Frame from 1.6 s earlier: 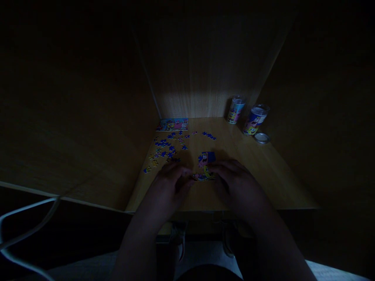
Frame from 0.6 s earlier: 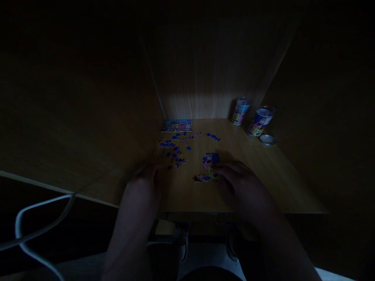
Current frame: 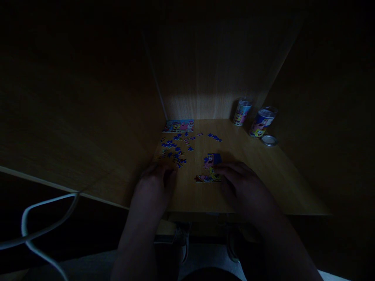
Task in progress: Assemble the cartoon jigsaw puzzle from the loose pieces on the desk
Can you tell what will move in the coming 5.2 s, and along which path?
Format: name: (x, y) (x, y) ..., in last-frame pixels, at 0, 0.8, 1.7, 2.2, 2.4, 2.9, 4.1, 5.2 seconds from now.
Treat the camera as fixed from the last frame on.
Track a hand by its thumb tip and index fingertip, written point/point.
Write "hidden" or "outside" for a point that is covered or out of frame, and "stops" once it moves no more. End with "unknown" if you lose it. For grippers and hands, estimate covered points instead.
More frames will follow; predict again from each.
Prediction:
yellow patterned jigsaw piece: hidden (174, 173) (192, 174) (195, 174) (195, 174) (193, 176) (195, 171) (187, 167)
left hand: (172, 172)/(171, 173) (167, 176)/(174, 174) (187, 175)/(190, 177) (189, 175)/(194, 176) (189, 175)/(194, 177) (189, 177)/(194, 178) (191, 170)/(199, 171) (178, 169)/(181, 166)

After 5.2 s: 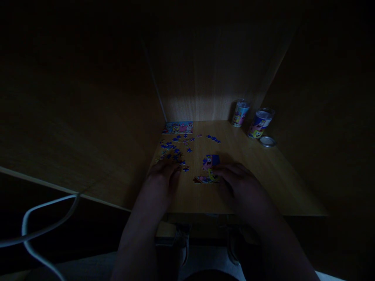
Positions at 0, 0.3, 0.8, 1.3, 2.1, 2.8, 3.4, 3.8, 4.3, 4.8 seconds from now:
blue jigsaw piece: (182, 162) (182, 162) (182, 162) (184, 163) (187, 164) (195, 169) (197, 172) (197, 172) (192, 170) (193, 177)
left hand: (177, 171)/(180, 167) (178, 171)/(182, 167) (173, 172)/(177, 168) (178, 181)/(192, 170) (184, 166)/(188, 164) (191, 172)/(193, 173) (194, 172)/(199, 174) (195, 172)/(200, 173) (189, 170)/(194, 169) (189, 176)/(197, 174)

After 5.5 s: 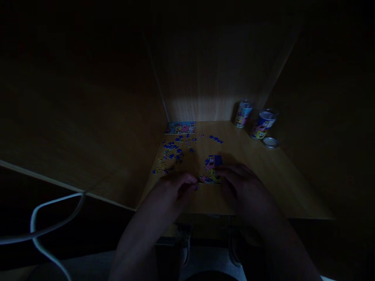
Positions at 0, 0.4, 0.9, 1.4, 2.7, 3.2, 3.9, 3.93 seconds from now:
blue jigsaw piece: (196, 187) (189, 193) (186, 175) stops
yellow and blue jigsaw piece: hidden hidden hidden hidden (187, 187) (187, 187) (194, 180) (194, 180)
left hand: (193, 186)/(199, 186) (185, 191)/(193, 192) (183, 175)/(188, 173) (222, 219)/(233, 203) (179, 183)/(187, 183) (184, 189)/(189, 188) (189, 182)/(194, 183) (189, 181)/(194, 183)

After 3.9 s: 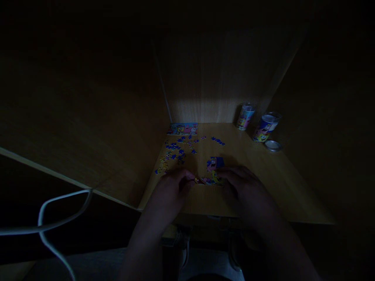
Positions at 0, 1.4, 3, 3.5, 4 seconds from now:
yellow and blue jigsaw piece: (196, 180) hidden (176, 176) stops
left hand: (191, 182)/(196, 183) (174, 178)/(179, 178) (249, 278)/(265, 271) (195, 230)/(214, 216) (161, 183)/(175, 174)

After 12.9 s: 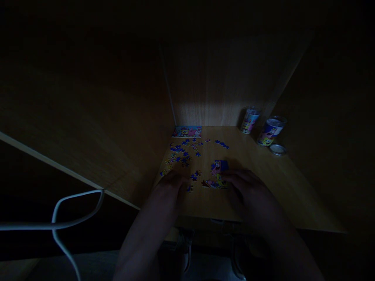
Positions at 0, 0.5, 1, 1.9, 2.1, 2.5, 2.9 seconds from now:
dark multicolored jigsaw piece: (190, 188) (192, 188) (198, 185) (193, 180) (193, 181) (193, 181) hidden
left hand: (185, 186)/(192, 187) (187, 189)/(192, 190) (193, 188)/(196, 189) (190, 179)/(194, 173) (186, 176)/(194, 170) (183, 181)/(197, 170) (192, 179)/(195, 179)

